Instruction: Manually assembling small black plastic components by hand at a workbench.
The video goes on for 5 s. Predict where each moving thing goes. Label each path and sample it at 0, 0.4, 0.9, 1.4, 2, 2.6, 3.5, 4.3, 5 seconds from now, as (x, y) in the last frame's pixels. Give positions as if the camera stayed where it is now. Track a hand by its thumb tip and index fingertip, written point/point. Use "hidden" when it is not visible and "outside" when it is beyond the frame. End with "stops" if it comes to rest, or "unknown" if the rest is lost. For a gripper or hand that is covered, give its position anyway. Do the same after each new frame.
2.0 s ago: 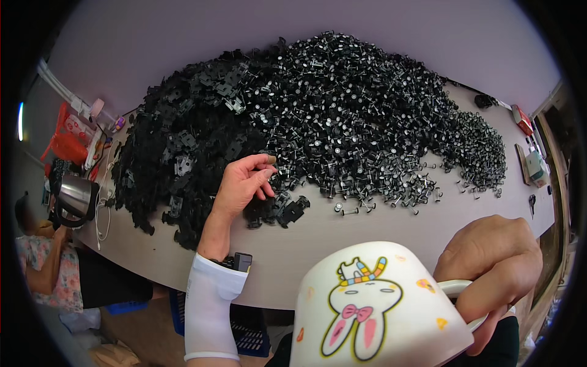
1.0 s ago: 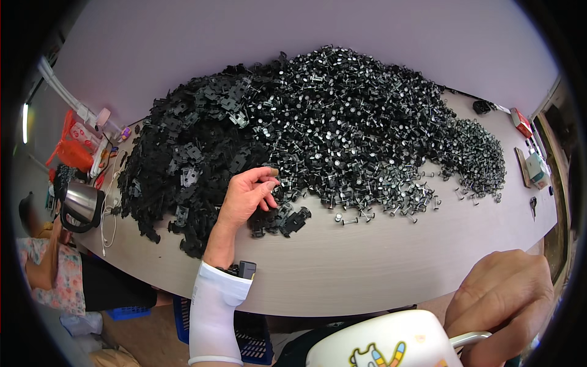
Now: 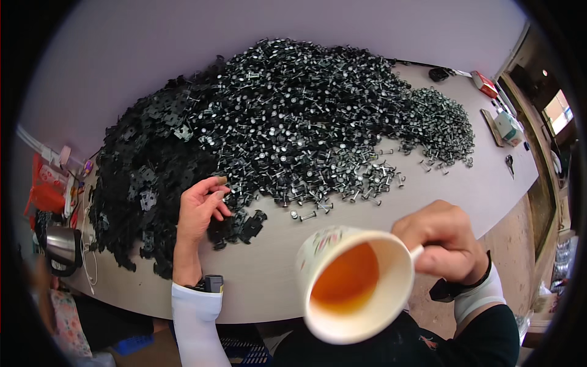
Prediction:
white cartoon mug: (354, 283) (427, 188) (455, 182) stops
black toy car chassis: (252, 226) (252, 226) (252, 226) (252, 226) (252, 226) (251, 213) (244, 201) (241, 205) (250, 207)
metal axle with wheels: hidden hidden hidden hidden hidden hidden hidden (285, 202) (266, 198)
left hand: (221, 192)/(224, 179) (220, 190)/(223, 178) (223, 187)/(225, 176) (222, 180)/(225, 171) (217, 165)/(223, 157) (252, 214)/(247, 198) (248, 201)/(248, 181) (249, 204)/(256, 193) (247, 200)/(259, 198)
right hand: (410, 266)/(405, 268) (449, 198)/(443, 209) (474, 194)/(466, 202) (413, 219)/(414, 214) (315, 271)/(309, 259) (325, 257)/(321, 249) (295, 203)/(298, 198) (293, 213)/(284, 195) (269, 207)/(262, 190)

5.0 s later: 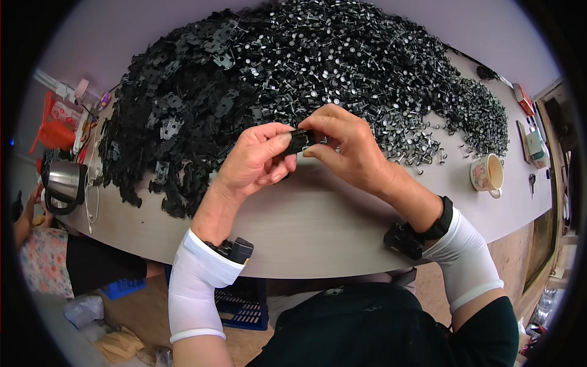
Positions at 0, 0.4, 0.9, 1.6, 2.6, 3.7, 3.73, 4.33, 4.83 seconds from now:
black toy car chassis: (295, 141) (271, 128) (275, 131) (277, 134) (294, 145) (280, 137) (280, 138) (303, 169) (221, 271)
small black gearbox with wheels: hidden hidden hidden (320, 189) (299, 143) hidden hidden hidden hidden
left hand: (288, 136)/(301, 137) (273, 128)/(276, 116) (278, 122)/(283, 109) (288, 138)/(288, 116) (301, 163)/(306, 115) (286, 134)/(290, 123) (287, 138)/(290, 124) (282, 146)/(280, 123) (255, 134)/(254, 133)
right hand: (310, 149)/(306, 128) (330, 116)/(325, 93) (332, 153)/(331, 141) (334, 176)/(323, 168) (314, 153)/(321, 148) (359, 123)/(360, 120) (356, 129)/(358, 125) (298, 189)/(297, 159) (287, 213)/(280, 198)

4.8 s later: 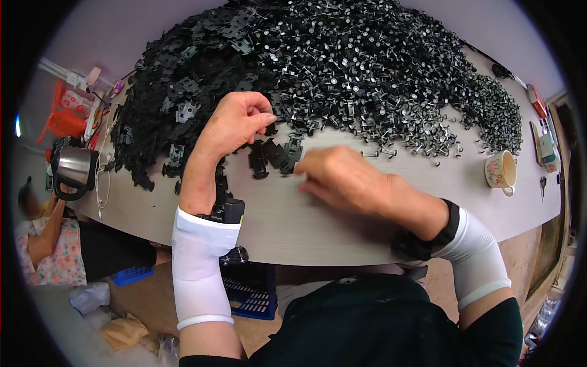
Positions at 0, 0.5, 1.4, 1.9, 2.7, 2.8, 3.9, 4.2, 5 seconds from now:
black toy car chassis: (277, 156) (302, 132) (307, 134) (308, 133) (315, 134) (314, 135) (318, 135) (315, 120) (293, 112)
metal axle with wheels: hidden hidden (361, 156) (351, 148) (333, 134) (333, 135) (329, 134) hidden hidden
left hand: (272, 119)/(271, 119) (272, 105)/(279, 107) (311, 132)/(313, 128) (311, 133)/(316, 129) (316, 136)/(321, 134) (315, 136)/(321, 135) (308, 133)/(320, 130) (306, 121)/(313, 107) (283, 105)/(300, 101)
right hand: (303, 199)/(296, 183) (316, 132)/(315, 135) (354, 165)/(379, 159) (346, 167)/(366, 154) (339, 146)/(335, 126) (337, 150)/(334, 127) (322, 150)/(321, 122) (320, 133)/(323, 112) (362, 121)/(375, 120)

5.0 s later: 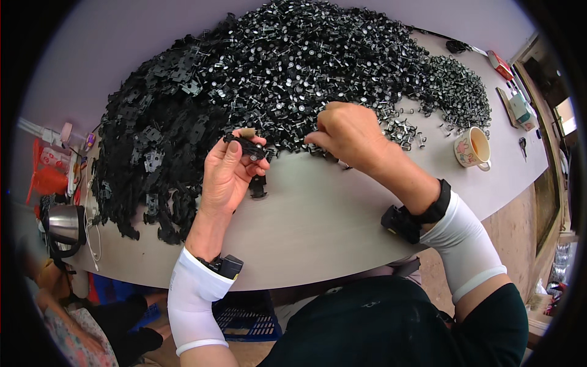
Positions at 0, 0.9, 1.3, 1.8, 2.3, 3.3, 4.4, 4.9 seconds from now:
black toy car chassis: (246, 147) (250, 152) (258, 149) (258, 154) (258, 157) (257, 160) (260, 254) (263, 260)
small black gearbox with wheels: hidden hidden hidden (318, 191) (312, 180) (263, 162) hidden hidden
left hand: (235, 142)/(252, 133) (251, 149)/(260, 137) (273, 151)/(277, 138) (260, 152)/(267, 138) (260, 155)/(268, 138) (279, 173)/(271, 130) (242, 150)/(248, 151) (247, 188)/(239, 174)
right hand: (317, 138)/(330, 133) (327, 128)/(332, 123) (326, 143)/(329, 135) (315, 173)/(322, 173) (314, 187)/(327, 176) (272, 170)/(278, 163) (280, 251)/(277, 236) (297, 151)/(297, 146)

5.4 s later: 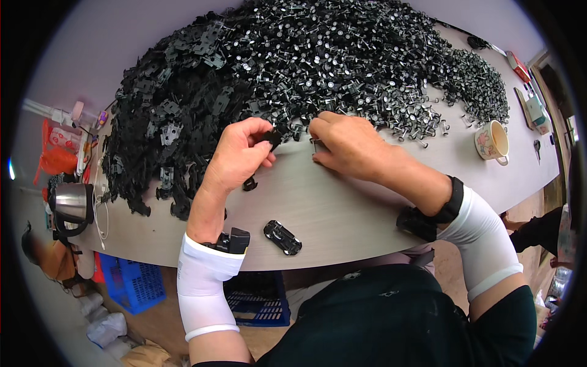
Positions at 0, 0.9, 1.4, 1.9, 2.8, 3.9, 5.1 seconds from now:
black toy car chassis: (267, 140) (284, 143) (283, 131) (255, 112) (271, 121) (276, 123) (278, 123)
small black gearbox with wheels: hidden hidden hidden hidden (294, 118) (279, 119) hidden
metal axle with wheels: (315, 147) (298, 138) (296, 128) hidden hidden hidden hidden
left hand: (271, 144)/(275, 132) (280, 148)/(290, 148) (276, 132)/(288, 125) (249, 108)/(260, 97) (279, 131)/(274, 96) (285, 137)/(278, 95) (291, 134)/(281, 91)
right hand: (318, 154)/(322, 135) (310, 147)/(304, 127) (297, 140)/(294, 120) (314, 127)/(303, 121) (305, 123)/(313, 120) (289, 127)/(301, 122) (291, 134)/(301, 126)

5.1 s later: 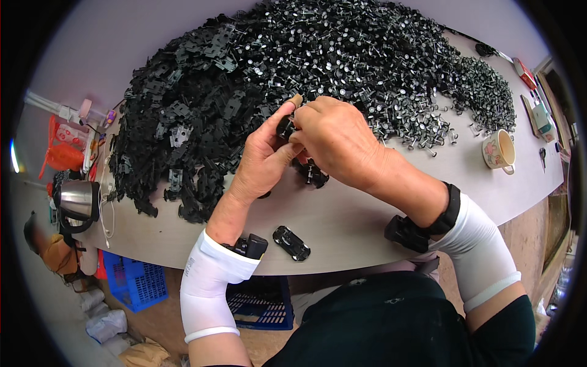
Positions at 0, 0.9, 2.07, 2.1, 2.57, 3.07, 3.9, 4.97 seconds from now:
black toy car chassis: (290, 130) (297, 153) (297, 242) stops
black toy car chassis: (312, 172) (312, 172) (315, 166) (316, 167) (304, 172) (274, 126) (295, 143) (297, 127)
metal axle with wheels: hidden hidden hidden hidden hidden hidden (343, 148) (311, 127)
left hand: (302, 141)/(293, 98) (276, 126)/(295, 114) (292, 167)/(297, 148) (292, 167)/(298, 148) (287, 159)/(295, 142) (269, 116)/(277, 116) (295, 147)/(301, 143) (294, 130)/(300, 115)
right hand: (302, 142)/(313, 134) (312, 162)/(317, 159) (334, 147)/(336, 138) (330, 147)/(332, 137) (313, 179)/(322, 164) (329, 126)/(325, 121) (360, 144)/(352, 134) (314, 140)/(308, 121)

